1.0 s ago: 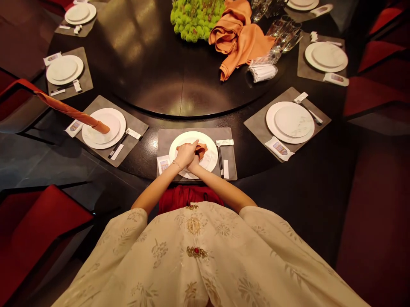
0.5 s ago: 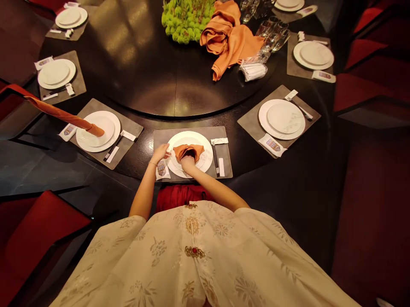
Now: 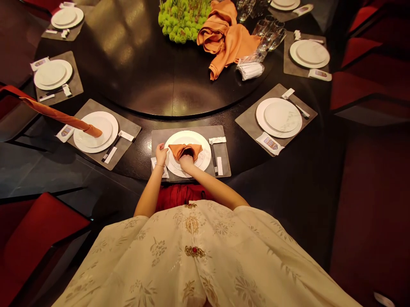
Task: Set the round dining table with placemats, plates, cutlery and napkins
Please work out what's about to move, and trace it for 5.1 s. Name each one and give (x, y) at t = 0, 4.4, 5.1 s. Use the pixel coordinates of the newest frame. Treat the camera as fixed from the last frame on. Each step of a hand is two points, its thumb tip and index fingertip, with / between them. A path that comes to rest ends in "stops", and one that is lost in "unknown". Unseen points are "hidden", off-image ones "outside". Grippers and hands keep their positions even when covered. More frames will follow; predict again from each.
folded orange napkin: (185, 152) (194, 156) (194, 156)
orange cloth napkin: hidden (328, 46) outside
right hand: (174, 162)/(177, 158) (362, 26)/(345, 8) outside

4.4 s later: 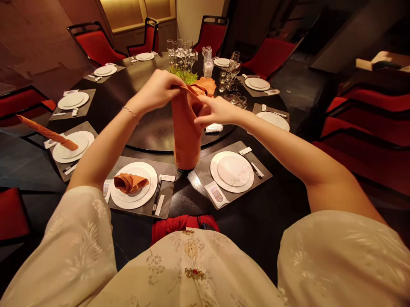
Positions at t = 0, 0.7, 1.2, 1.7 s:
orange cloth napkin: (187, 126) (161, 105) (184, 74) (164, 91)
right hand: (198, 120)/(195, 108) (204, 78)/(205, 79) unknown

